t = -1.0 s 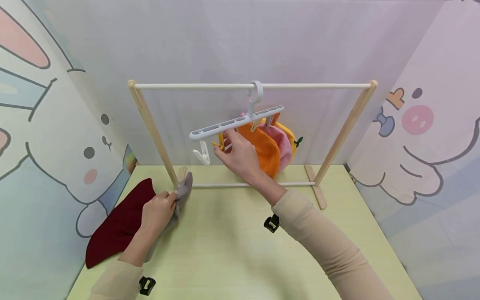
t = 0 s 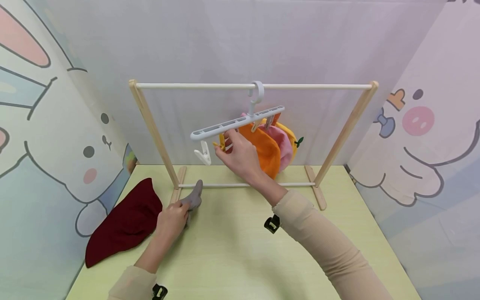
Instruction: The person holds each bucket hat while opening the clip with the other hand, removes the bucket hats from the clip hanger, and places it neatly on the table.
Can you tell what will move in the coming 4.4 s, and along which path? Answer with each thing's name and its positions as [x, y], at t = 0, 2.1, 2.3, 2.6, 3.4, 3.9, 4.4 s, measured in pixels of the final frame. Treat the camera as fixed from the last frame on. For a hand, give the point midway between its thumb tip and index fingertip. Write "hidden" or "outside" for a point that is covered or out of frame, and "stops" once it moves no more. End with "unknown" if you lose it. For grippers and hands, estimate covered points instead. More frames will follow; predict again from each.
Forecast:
gray bucket hat: [191, 203] [185, 219] stops
pale blue clip hanger: [241, 122] [241, 122] [241, 122] [242, 121] [233, 118] [229, 118] hidden
left hand: [185, 213] [205, 235] [207, 234] [205, 234] stops

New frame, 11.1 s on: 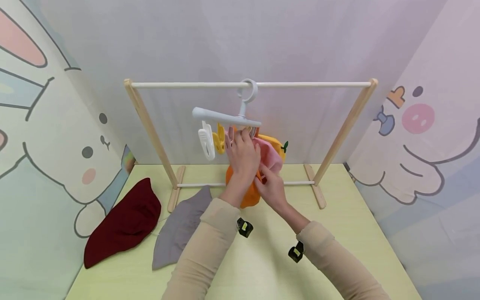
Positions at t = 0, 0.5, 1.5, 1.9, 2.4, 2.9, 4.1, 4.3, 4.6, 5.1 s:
pale blue clip hanger: [231, 119] [230, 120] [223, 113] [223, 113] [225, 115] [225, 116] [223, 111] stops
right hand: [255, 176] [254, 180] [250, 183] stops

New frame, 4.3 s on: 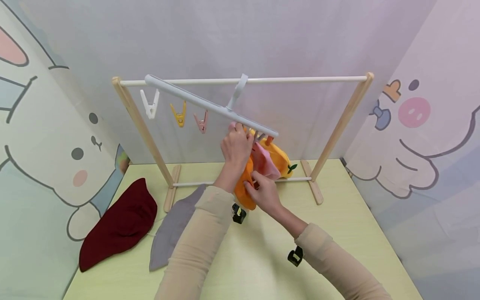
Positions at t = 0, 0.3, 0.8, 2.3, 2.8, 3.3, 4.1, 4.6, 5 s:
orange bucket hat: [245, 186] [243, 187] [243, 187] [248, 185] [260, 212] [257, 218] [257, 228] [251, 231] [245, 230]
right hand: [246, 184] [246, 185] [245, 185] [255, 187] [261, 191] [257, 203] [252, 207] [248, 209] [244, 205]

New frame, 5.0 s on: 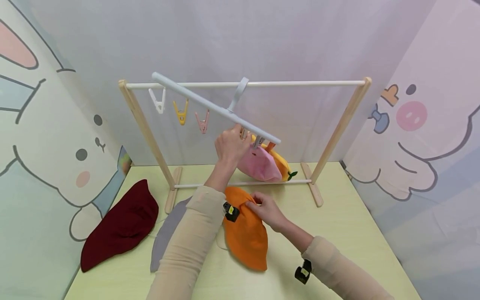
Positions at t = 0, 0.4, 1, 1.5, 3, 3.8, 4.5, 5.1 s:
right hand: [245, 206] [246, 206] [254, 204] [263, 204] [260, 205] [259, 205] [262, 204] [263, 205]

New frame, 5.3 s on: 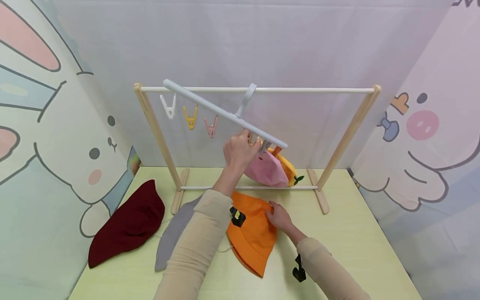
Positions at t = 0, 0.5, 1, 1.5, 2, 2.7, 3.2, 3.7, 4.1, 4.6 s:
right hand: [269, 209] [268, 209] [265, 208] [265, 202] [271, 191] [280, 175] [280, 173] [277, 171] [279, 172] [285, 173]

